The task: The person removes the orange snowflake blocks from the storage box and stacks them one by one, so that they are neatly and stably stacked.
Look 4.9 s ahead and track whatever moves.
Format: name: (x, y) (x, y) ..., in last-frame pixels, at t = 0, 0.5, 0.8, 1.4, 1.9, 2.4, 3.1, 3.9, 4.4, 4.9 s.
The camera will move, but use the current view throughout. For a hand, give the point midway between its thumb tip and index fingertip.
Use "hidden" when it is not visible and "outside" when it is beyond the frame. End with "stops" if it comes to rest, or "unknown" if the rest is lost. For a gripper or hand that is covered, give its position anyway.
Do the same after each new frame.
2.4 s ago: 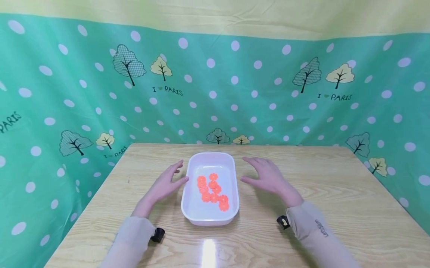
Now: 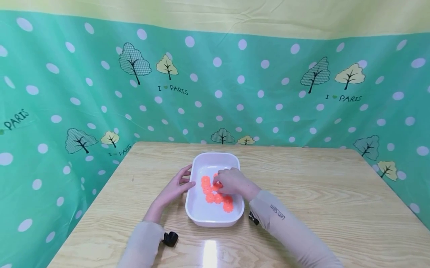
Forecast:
orange snowflake block: (218, 186) (218, 185) (219, 182) (228, 172) (240, 167) (252, 168) (260, 173) (265, 178) stops
right hand: (213, 190) (214, 189) (215, 185) (224, 175) (236, 168) (249, 170) (258, 177) (262, 181) stops

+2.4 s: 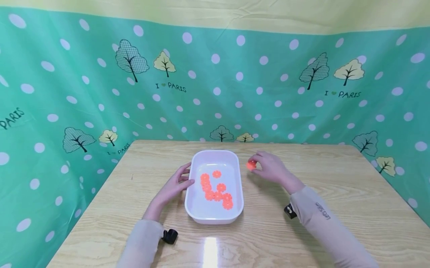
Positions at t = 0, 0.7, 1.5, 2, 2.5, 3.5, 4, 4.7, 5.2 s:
orange snowflake block: (251, 165) (259, 171) (264, 175) (264, 175) (264, 176) (265, 175) (264, 175) hidden hidden
right hand: (249, 168) (257, 174) (262, 178) (262, 178) (262, 179) (262, 178) (262, 178) (247, 170) (234, 170)

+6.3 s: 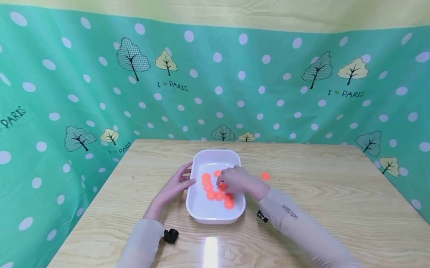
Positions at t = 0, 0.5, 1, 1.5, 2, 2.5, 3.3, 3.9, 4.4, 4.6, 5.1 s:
orange snowflake block: (222, 187) (222, 186) (223, 187) (223, 186) (223, 185) (223, 185) (222, 182) (224, 176) (230, 172) (232, 170) (240, 167)
right hand: (219, 190) (218, 191) (220, 193) (219, 191) (220, 190) (221, 190) (219, 187) (220, 179) (225, 175) (228, 174) (235, 170)

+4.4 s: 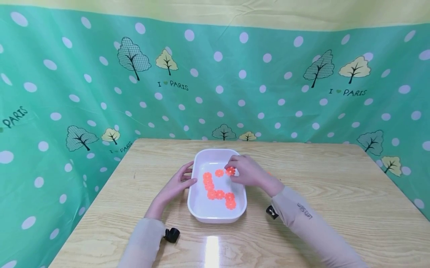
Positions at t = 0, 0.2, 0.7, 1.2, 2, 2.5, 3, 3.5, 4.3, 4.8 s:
orange snowflake block: (230, 171) (233, 170) (240, 166) (252, 165) (264, 172) (267, 174) (267, 174) (266, 174) hidden hidden
right hand: (226, 175) (229, 173) (236, 170) (247, 167) (261, 175) (263, 178) (263, 178) (262, 176) (246, 171) (233, 170)

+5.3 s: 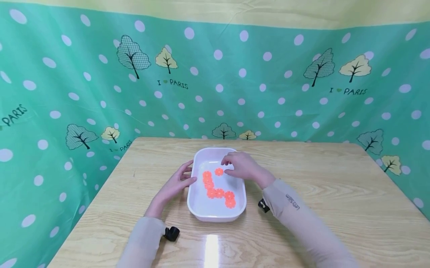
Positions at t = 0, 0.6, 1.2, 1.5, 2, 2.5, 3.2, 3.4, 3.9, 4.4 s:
orange snowflake block: (219, 172) (219, 172) (220, 172) (220, 173) (221, 175) (220, 173) (222, 167) (225, 166) (233, 161) (243, 161)
right hand: (221, 169) (215, 173) (216, 177) (217, 177) (219, 177) (218, 175) (219, 171) (221, 169) (229, 165) (237, 165)

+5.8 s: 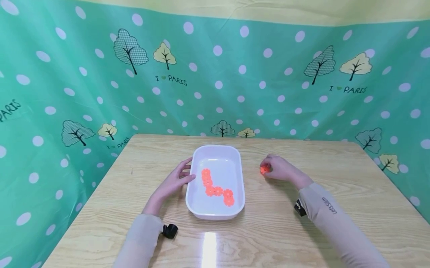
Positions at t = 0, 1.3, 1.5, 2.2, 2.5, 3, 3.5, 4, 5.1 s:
right hand: (261, 172) (261, 172) (258, 169) (240, 165) (235, 169) (230, 179) (225, 191) (226, 200) (225, 203)

